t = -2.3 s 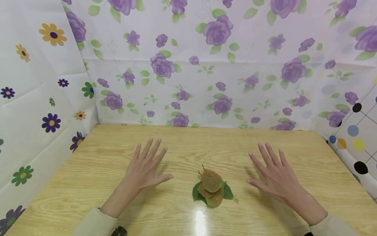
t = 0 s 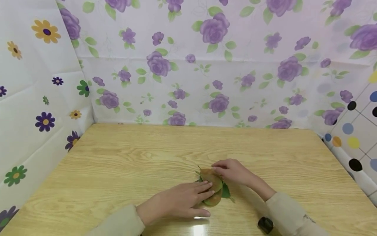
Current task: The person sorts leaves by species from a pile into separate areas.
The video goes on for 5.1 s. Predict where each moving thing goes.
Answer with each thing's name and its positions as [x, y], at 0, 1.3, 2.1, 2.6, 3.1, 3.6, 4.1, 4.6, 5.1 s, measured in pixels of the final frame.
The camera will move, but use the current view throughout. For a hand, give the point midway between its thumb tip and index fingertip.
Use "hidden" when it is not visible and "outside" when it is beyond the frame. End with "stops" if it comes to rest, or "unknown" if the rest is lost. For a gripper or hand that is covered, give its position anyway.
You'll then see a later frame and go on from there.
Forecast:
orange-brown leaf: [209, 177] [209, 174] [215, 169] [225, 161] [248, 156] [270, 157] stops
right hand: [210, 166] [210, 171] [216, 162] [226, 156] [248, 152] [268, 154] stops

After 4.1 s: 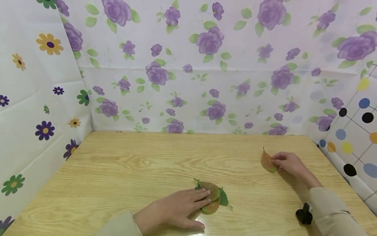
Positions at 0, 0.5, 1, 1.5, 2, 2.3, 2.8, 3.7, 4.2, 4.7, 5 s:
orange-brown leaf: [211, 191] [211, 191] [211, 191] [212, 190] [212, 191] [212, 191] [211, 189] [209, 174] [218, 160] [232, 152] [237, 150]

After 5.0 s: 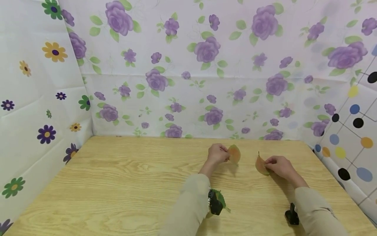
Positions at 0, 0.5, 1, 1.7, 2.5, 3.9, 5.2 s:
orange-brown leaf: [234, 154] [247, 157] [251, 164] [250, 164] [250, 164] [246, 163] [246, 163]
left hand: [226, 153] [237, 157] [241, 163] [240, 163] [242, 161] [230, 166] [201, 207]
right hand: [261, 163] [261, 163] [262, 163] [261, 163] [261, 163] [261, 163] [232, 171]

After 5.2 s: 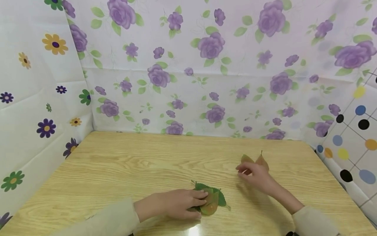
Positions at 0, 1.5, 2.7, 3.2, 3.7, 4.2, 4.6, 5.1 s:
orange-brown leaf: [210, 206] [209, 207] [220, 193] [222, 172] [226, 162] [232, 160] stops
right hand: [234, 170] [211, 197] [216, 181] [218, 162] [223, 153] [230, 153] stops

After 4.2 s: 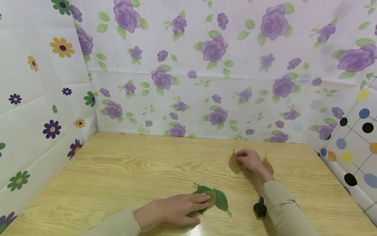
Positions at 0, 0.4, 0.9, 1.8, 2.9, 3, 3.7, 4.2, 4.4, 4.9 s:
orange-brown leaf: [210, 199] [210, 199] [210, 199] [208, 199] [202, 190] [202, 186] [210, 161] [219, 158] [222, 159] [224, 156]

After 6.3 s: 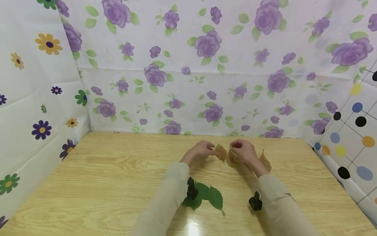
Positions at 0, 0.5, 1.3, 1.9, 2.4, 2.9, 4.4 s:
left hand: [212, 149] [209, 153] [202, 170] [189, 183] [193, 192] [193, 192] [191, 186]
right hand: [228, 146] [218, 156] [205, 197] stops

